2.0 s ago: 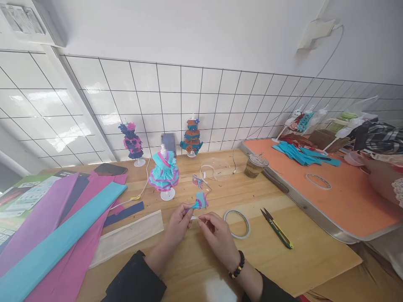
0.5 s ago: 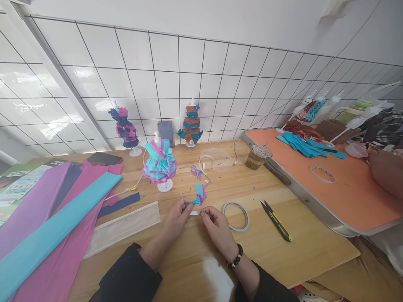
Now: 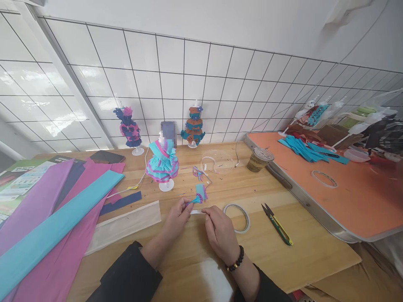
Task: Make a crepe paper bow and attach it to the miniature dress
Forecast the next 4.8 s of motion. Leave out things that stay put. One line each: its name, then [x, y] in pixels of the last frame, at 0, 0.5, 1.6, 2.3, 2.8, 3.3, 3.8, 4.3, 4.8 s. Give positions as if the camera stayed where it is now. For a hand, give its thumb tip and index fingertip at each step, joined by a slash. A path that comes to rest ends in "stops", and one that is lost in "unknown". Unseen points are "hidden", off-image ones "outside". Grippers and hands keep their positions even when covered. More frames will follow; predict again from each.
pleated blue and pink crepe paper bow: [195, 200] [199, 204] [201, 207] [199, 206] [201, 207] [199, 204] [200, 206] [195, 199] [192, 197]
short white strip of tape: [196, 211] [196, 217] [197, 220] [195, 220] [198, 222] [199, 221] [202, 221] [202, 224] [209, 227]
left hand: [194, 203]/[194, 207] [197, 208]/[197, 212] [201, 210]/[200, 214] [199, 209]/[195, 212] [197, 210]/[195, 215] [196, 207]/[194, 212] [197, 209]/[196, 213] [193, 205]/[193, 207] [192, 203]/[193, 203]
right hand: [208, 217]/[200, 213] [202, 217]/[203, 218] [201, 222]/[200, 223] [199, 224]/[199, 223] [200, 227]/[194, 218] [199, 230]/[198, 210] [199, 227]/[201, 207] [207, 229]/[205, 209] [216, 231]/[212, 212]

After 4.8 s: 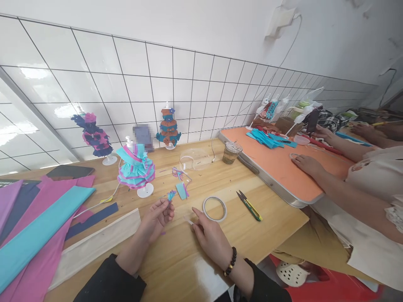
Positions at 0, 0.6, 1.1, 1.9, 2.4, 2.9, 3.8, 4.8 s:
pleated blue and pink crepe paper bow: [170, 197] [174, 200] [174, 200] [175, 198] [174, 200] [179, 204] [180, 204] [182, 203]
short white strip of tape: [190, 222] [183, 227] [176, 213] hidden hidden hidden hidden hidden
left hand: [170, 203]/[172, 203] [173, 205]/[172, 210] [171, 205]/[172, 209] [173, 203]/[173, 206] [174, 205]/[174, 206] [178, 212]/[181, 209] [179, 212]/[182, 209] [180, 213]/[185, 210]
right hand: [197, 225]/[192, 208] [187, 216]/[185, 205] [180, 214]/[174, 212] [180, 218]/[176, 223] [184, 211]/[178, 217] [183, 210]/[177, 210] [183, 210]/[177, 212] [186, 208]/[181, 212]

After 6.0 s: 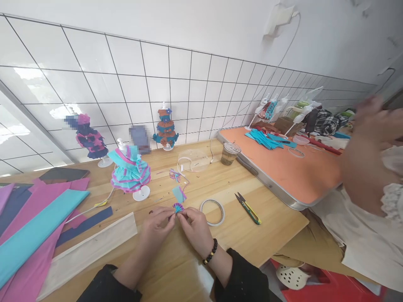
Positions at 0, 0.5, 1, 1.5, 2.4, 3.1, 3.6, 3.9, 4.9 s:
right hand: [180, 214]/[176, 219] [180, 212]/[172, 211] [180, 211]/[173, 213] [180, 212]/[175, 214] [180, 213]/[176, 215] [179, 215]/[172, 217] [178, 214]/[173, 217] [178, 215]/[172, 219] [181, 213]/[177, 218]

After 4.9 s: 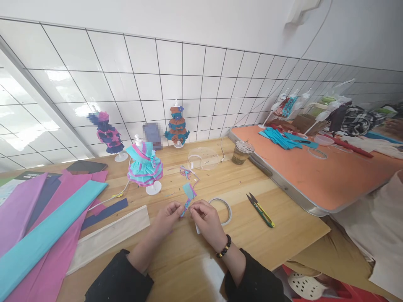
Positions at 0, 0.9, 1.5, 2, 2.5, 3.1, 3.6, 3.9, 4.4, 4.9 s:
short white strip of tape: [197, 229] [190, 222] [187, 222] [190, 228] [191, 227] [188, 226] [185, 220] stops
left hand: [185, 206]/[185, 213] [184, 206]/[184, 215] [184, 207]/[183, 217] [185, 211]/[183, 221] [186, 207]/[183, 218] [182, 205]/[181, 212] [188, 212]/[190, 208] [187, 211]/[190, 208] [185, 210]/[186, 208] [185, 209]/[187, 210]
right hand: [193, 209]/[188, 214] [190, 208]/[184, 211] [189, 209]/[181, 216] [190, 211]/[182, 222] [191, 209]/[188, 217] [191, 209]/[189, 215] [190, 207]/[188, 211] [191, 206]/[186, 210] [188, 209]/[184, 206] [190, 209]/[186, 211]

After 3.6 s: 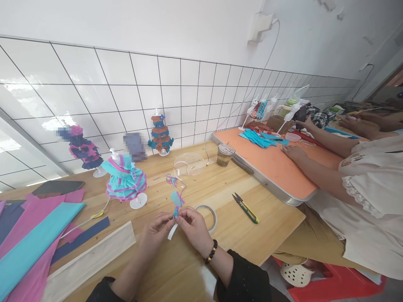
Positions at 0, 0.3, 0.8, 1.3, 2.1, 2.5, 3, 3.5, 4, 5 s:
pleated blue and pink crepe paper bow: [176, 214] [175, 214] [173, 214] [173, 216] [173, 217] [173, 219] [172, 219] [171, 222] [171, 224] [178, 215]
left hand: [174, 222]/[177, 218] [174, 221]/[177, 217] [171, 220]/[173, 219] [172, 219]/[174, 220] [172, 219]/[175, 220] [171, 219]/[176, 220] [171, 219]/[175, 222] [171, 223]/[173, 227] [169, 223]/[171, 227] [174, 223]/[178, 219]
right hand: [177, 216]/[175, 221] [177, 216]/[173, 220] [174, 219]/[170, 217] [176, 219]/[173, 222] [176, 218]/[172, 218] [176, 219]/[170, 219] [175, 220]/[170, 219] [174, 223]/[168, 225] [173, 224]/[168, 227] [176, 219]/[175, 221]

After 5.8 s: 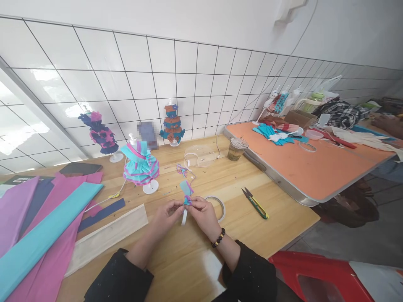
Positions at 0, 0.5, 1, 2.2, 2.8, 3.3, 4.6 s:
left hand: [184, 209]/[187, 205] [182, 206]/[185, 208] [180, 208]/[183, 206] [183, 206]/[184, 213] [185, 208]/[188, 208] [182, 207]/[184, 207] [180, 205]/[181, 209]
right hand: [186, 204]/[182, 203] [186, 206]/[179, 206] [188, 209]/[182, 207] [186, 207]/[189, 191] [185, 207]/[188, 191] [185, 209]/[189, 192] [182, 216]/[181, 220]

